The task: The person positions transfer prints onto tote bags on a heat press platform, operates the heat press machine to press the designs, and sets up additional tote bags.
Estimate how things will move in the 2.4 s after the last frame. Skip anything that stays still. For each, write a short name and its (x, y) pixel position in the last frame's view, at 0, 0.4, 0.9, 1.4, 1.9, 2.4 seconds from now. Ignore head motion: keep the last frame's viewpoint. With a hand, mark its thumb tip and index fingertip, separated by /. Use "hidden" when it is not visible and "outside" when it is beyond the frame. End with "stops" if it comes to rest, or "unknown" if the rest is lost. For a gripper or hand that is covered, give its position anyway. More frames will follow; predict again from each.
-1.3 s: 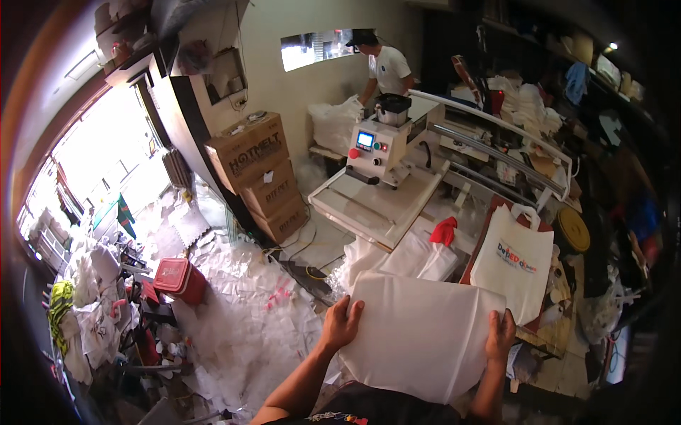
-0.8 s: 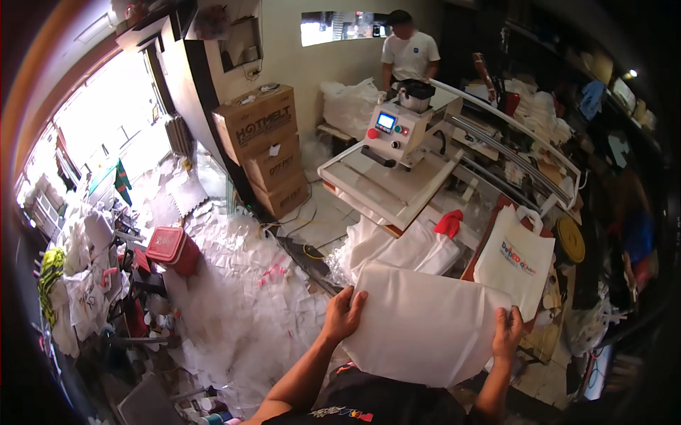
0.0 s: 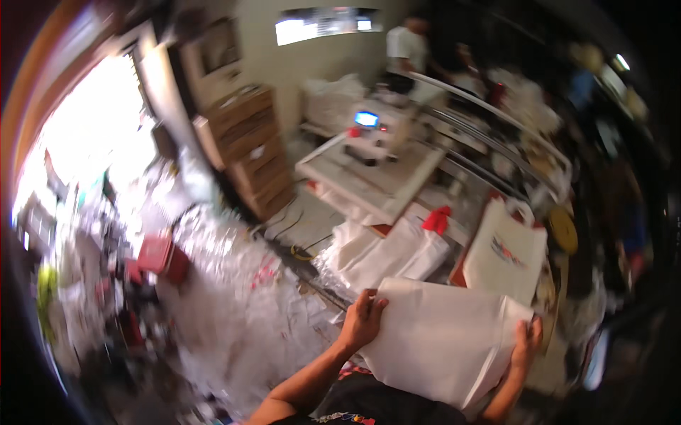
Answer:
plain white tote bag: (444, 336) (506, 304) (507, 248) (502, 253) (500, 257) (505, 255)
left hand: (383, 301)/(376, 289) (480, 242)/(476, 233) (476, 234)/(471, 231) (472, 235)/(474, 227) (470, 241)/(474, 232) (468, 251)/(463, 242)
right hand: (521, 321)/(526, 308) (557, 308)/(565, 300) (538, 262)/(542, 258) (525, 274)/(528, 268) (525, 282)/(528, 274) (525, 295)/(529, 296)

